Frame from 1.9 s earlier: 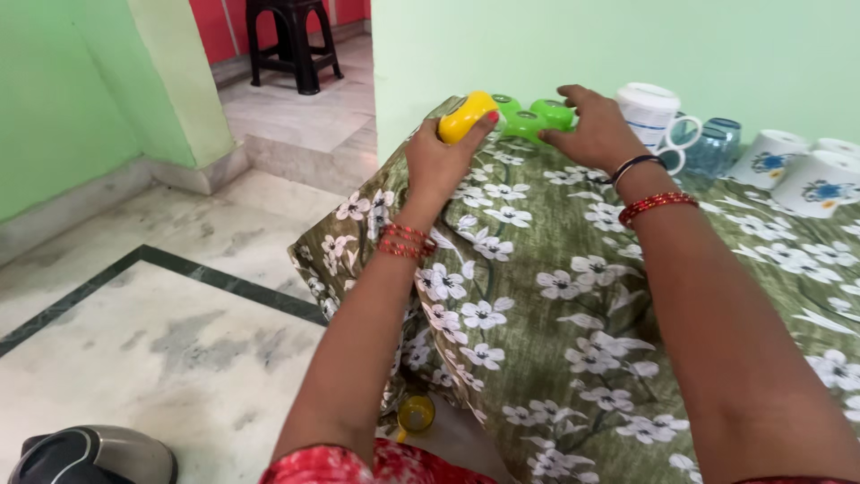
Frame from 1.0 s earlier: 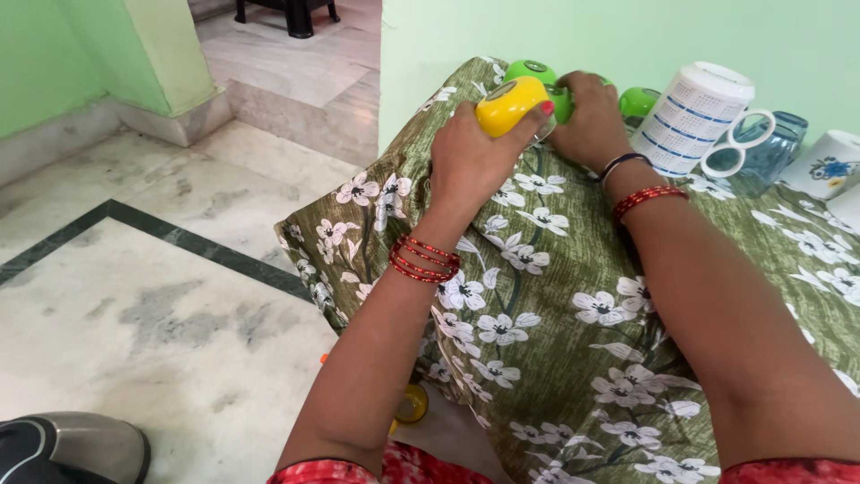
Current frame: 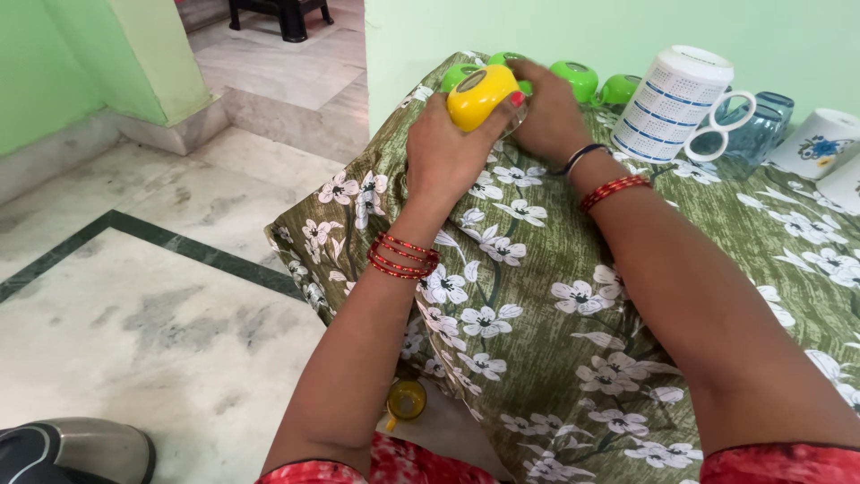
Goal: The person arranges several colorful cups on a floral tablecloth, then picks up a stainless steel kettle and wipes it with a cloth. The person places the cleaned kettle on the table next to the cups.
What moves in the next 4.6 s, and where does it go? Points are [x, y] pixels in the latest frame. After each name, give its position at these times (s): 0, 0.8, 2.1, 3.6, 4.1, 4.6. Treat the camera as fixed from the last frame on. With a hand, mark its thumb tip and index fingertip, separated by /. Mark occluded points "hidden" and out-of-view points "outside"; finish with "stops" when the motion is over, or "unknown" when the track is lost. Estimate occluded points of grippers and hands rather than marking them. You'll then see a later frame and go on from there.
yellow cup: [482, 97] [550, 106] [556, 102] [530, 96] stops
left hand: [515, 105]/[460, 112] [582, 142]/[522, 85] [496, 135]/[471, 63] [497, 135]/[464, 65] [502, 134]/[458, 67] [500, 139]/[449, 83]
right hand: [499, 105]/[508, 63] [525, 80]/[559, 105] [543, 115]/[574, 84] [544, 121]/[552, 83] [541, 120]/[555, 86] [558, 112]/[559, 87]

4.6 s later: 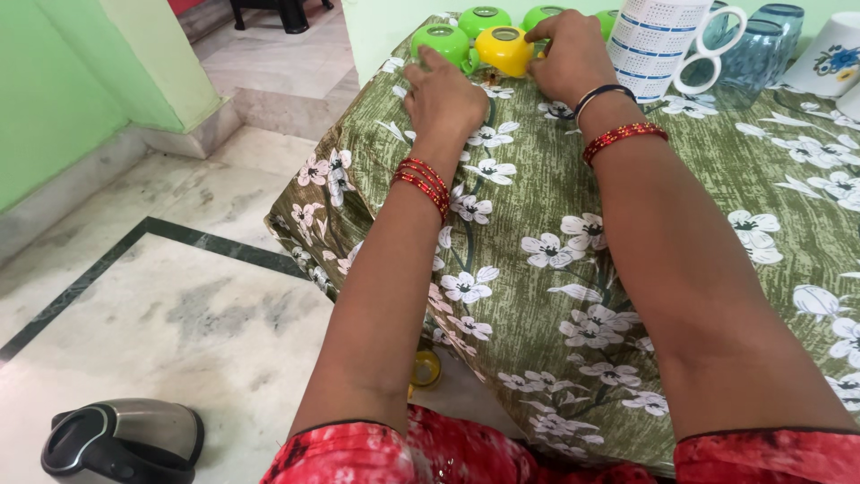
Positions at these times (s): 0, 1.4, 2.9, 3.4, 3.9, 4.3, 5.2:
yellow cup: [423, 368] [423, 368] hidden [424, 367] [435, 384] [445, 399] [428, 406]
left hand: [472, 99]/[415, 50] [477, 156]/[465, 135] [439, 384]/[431, 362] [433, 403]/[433, 391] [447, 381]/[440, 376] [452, 381]/[448, 372] [416, 416]/[409, 359]
right hand: [532, 63]/[530, 36] [498, 177]/[504, 141] [440, 379]/[444, 362] [447, 377]/[452, 363] [450, 376]/[452, 365] [456, 376]/[447, 369] [426, 394]/[422, 365]

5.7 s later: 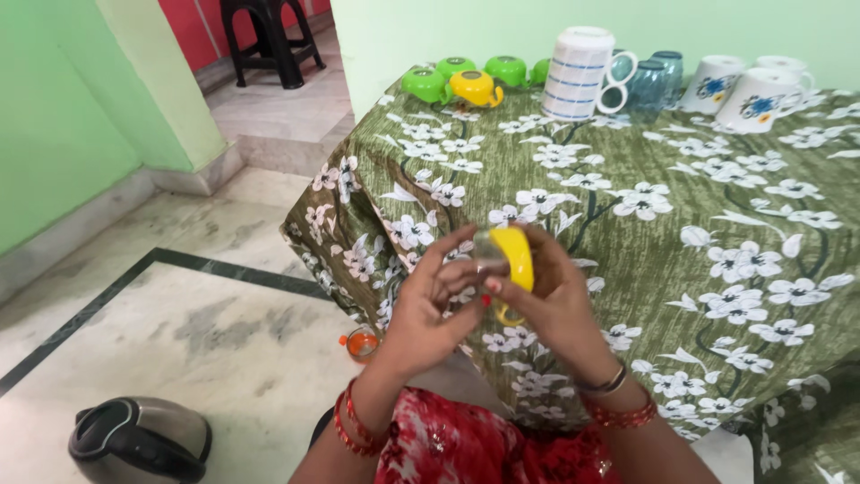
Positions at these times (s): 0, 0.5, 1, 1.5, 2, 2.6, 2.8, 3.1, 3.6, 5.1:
yellow cup: [473, 89] [473, 89] [473, 89] [473, 89] [473, 89] [473, 89] [473, 89] [473, 89] [473, 89] [501, 96]
yellow cup: [507, 262] [568, 127] [542, 121] [530, 103] [531, 104] [527, 103] [527, 103] [527, 103] [527, 103] [538, 87]
stack of white calendar mugs: [578, 74] [578, 74] [578, 74] [578, 74] [578, 74] [578, 74] [578, 74] [578, 74] [596, 86] [738, 111]
left hand: [483, 302]/[472, 229] [514, 158]/[507, 122] [496, 130]/[492, 111] [495, 136]/[492, 110] [495, 140]/[496, 98] [493, 140]/[501, 99] [491, 138]/[499, 101] [490, 140]/[505, 97] [491, 140]/[515, 97] [536, 99]/[527, 79]
right hand: [492, 283]/[506, 229] [537, 156]/[590, 96] [527, 153]/[559, 108] [519, 128]/[550, 88] [522, 129]/[550, 93] [548, 92]/[579, 60] [601, 75]/[667, 44] [594, 84]/[655, 61] [596, 98]/[645, 88] [553, 114]/[567, 66]

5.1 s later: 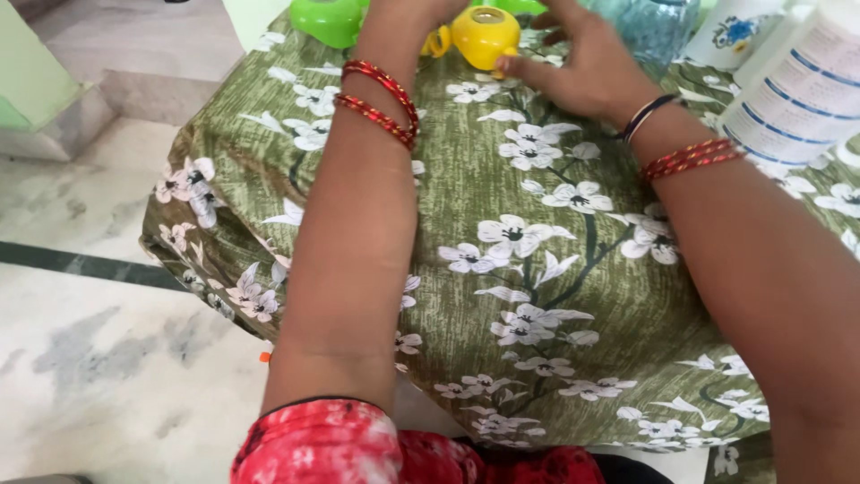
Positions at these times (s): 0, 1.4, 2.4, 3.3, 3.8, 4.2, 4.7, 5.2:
yellow cup: [433, 40] hidden [388, 38] stops
yellow cup: [485, 36] [493, 41] [501, 38] [501, 40] [502, 36] [502, 37] stops
blue drinking glass: [653, 30] [653, 30] [653, 30] [653, 30] [630, 31] [617, 31] [581, 41] [586, 39]
left hand: [483, 47]/[469, 12] [441, 26]/[433, 18] [502, 59]/[472, 29] [496, 52]/[469, 37] [513, 45]/[478, 32] [515, 52]/[485, 33] [496, 53]/[479, 39] [499, 55]/[480, 37]
right hand: [507, 77]/outside [517, 70]/[527, 20] [527, 60]/[537, 34] [518, 72]/[526, 19] [600, 26]/outside [597, 51]/[645, 13] [568, 54]/[604, 27] [585, 52]/[618, 17]

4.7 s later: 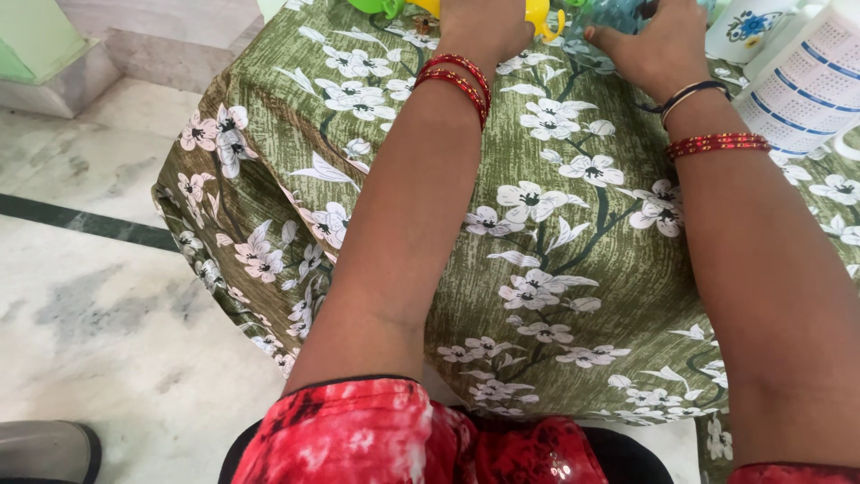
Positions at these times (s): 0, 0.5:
right hand: [596, 36]/[634, 12] [613, 36]/[649, 3]

